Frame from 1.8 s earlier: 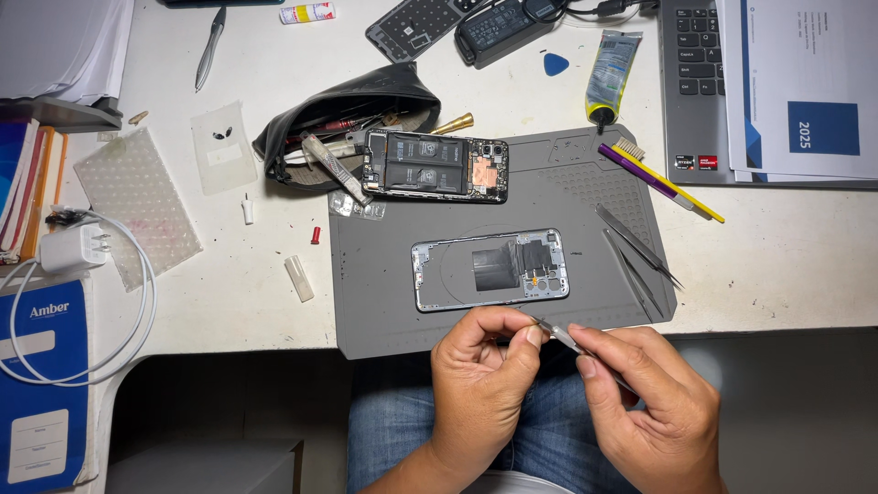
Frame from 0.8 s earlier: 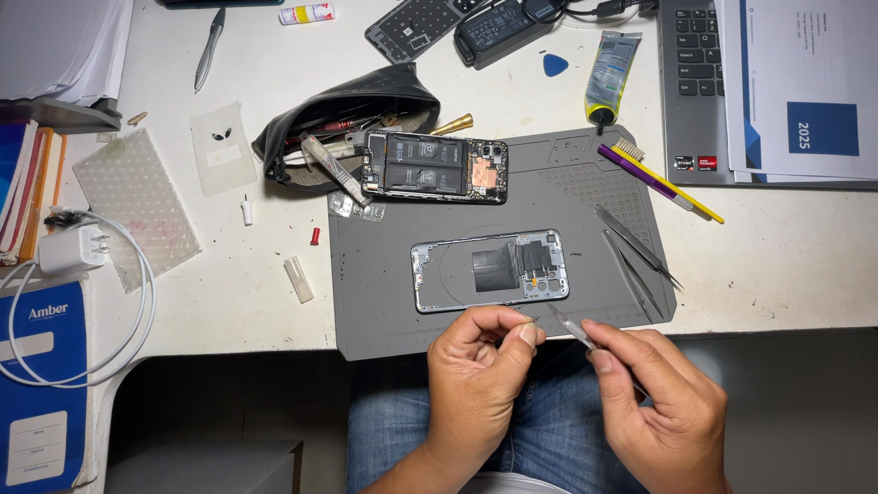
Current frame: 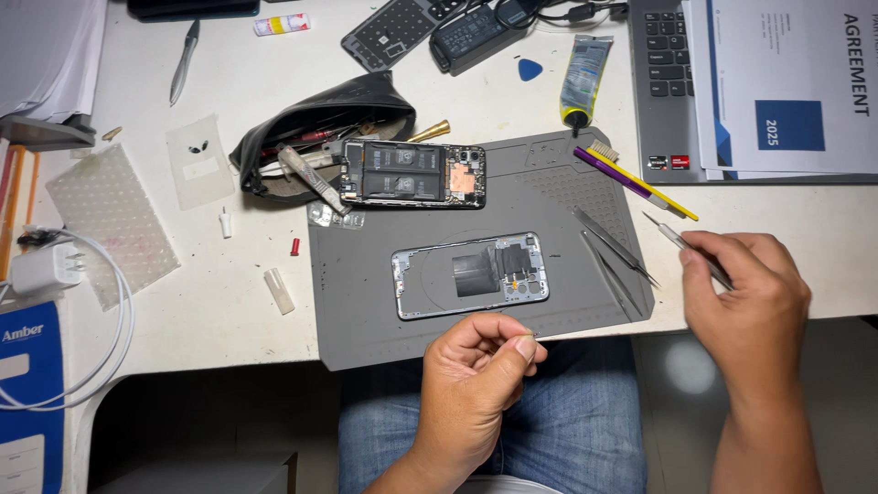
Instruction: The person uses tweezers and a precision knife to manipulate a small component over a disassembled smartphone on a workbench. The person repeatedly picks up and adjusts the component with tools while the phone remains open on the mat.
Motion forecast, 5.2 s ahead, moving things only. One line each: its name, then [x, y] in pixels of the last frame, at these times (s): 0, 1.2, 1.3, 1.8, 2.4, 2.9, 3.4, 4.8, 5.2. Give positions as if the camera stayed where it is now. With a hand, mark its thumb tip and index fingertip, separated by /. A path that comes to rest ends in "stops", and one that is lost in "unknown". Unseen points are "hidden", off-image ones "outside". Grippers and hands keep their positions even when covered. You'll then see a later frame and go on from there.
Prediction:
pointed metal tweezers: [613, 246] [638, 342] [645, 344] [643, 350] [652, 339] [729, 284] [633, 233] stops
tiny dark phone component: [532, 335] [554, 357] [556, 360] [555, 363] [553, 356] [540, 341] [530, 330] [553, 354] [553, 356]
left hand: [529, 341]/[527, 337] [551, 363]/[547, 358] [551, 364]/[548, 361] [550, 367]/[549, 368] [549, 361]/[546, 356] [535, 345]/[534, 350] [526, 332]/[526, 337] [548, 359]/[547, 361] [547, 361]/[549, 365]
right hand: [696, 252]/[690, 236] [633, 350]/[642, 330] [625, 356]/[631, 336] [621, 364]/[626, 343] [623, 345]/[635, 331] [693, 278]/[707, 276] [640, 239]/[644, 219] [565, 357]/[559, 357] [564, 359]/[561, 361]

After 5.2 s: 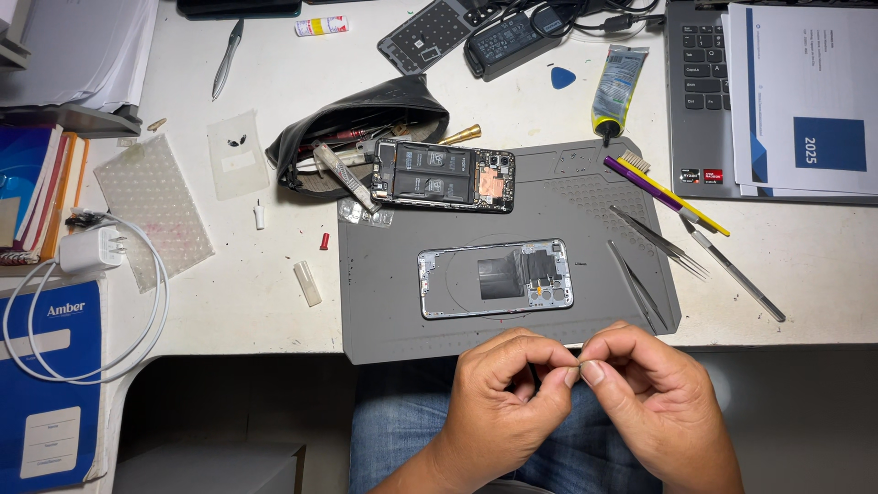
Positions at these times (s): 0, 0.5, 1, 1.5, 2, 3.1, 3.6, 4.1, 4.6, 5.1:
tiny dark phone component: [578, 362] [565, 370] [553, 357] [546, 349] [545, 350] [549, 377] stops
left hand: [572, 367]/[574, 371] [555, 374]/[556, 373] [540, 368]/[541, 364] [534, 353]/[538, 350] [534, 356]/[536, 357] [540, 371]/[539, 386] [540, 372]/[539, 382] [538, 371]/[539, 380] [536, 376]/[539, 381] [532, 366]/[539, 377]
right hand: [588, 366]/[585, 369] [577, 368]/[568, 375] [568, 358]/[562, 365] [562, 351]/[558, 362] [558, 352]/[556, 363] [561, 380]/[558, 388] [561, 376]/[557, 387] [558, 377]/[556, 388] [557, 380]/[555, 390] [557, 374]/[554, 382]

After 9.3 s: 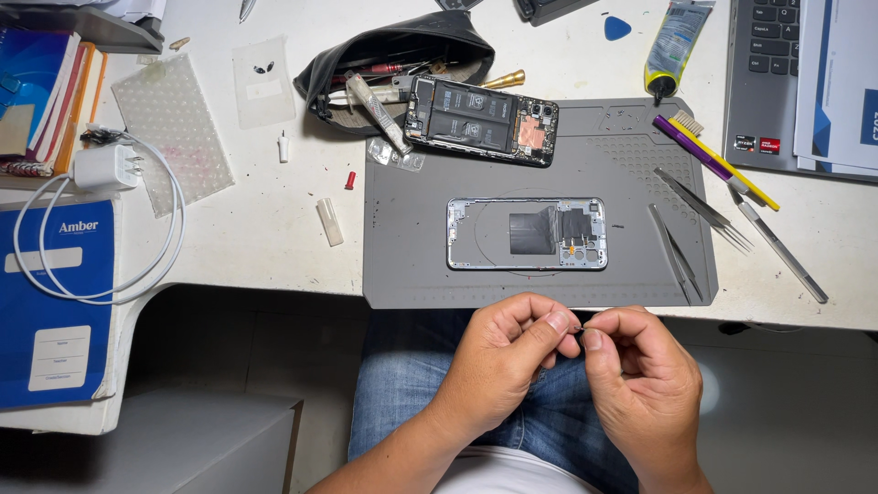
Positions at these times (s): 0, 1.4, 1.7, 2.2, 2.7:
tiny dark phone component: [580, 328] [576, 327] [578, 327] [567, 309] [574, 295]
left hand: [564, 316]/[580, 329] [570, 322]/[573, 331] [570, 324]/[575, 333] [561, 315]/[565, 322] [544, 309]/[553, 314]
right hand: [592, 332]/[590, 334] [587, 335]/[584, 334] [591, 330]/[587, 333] [587, 316]/[579, 323] [589, 296]/[582, 305]

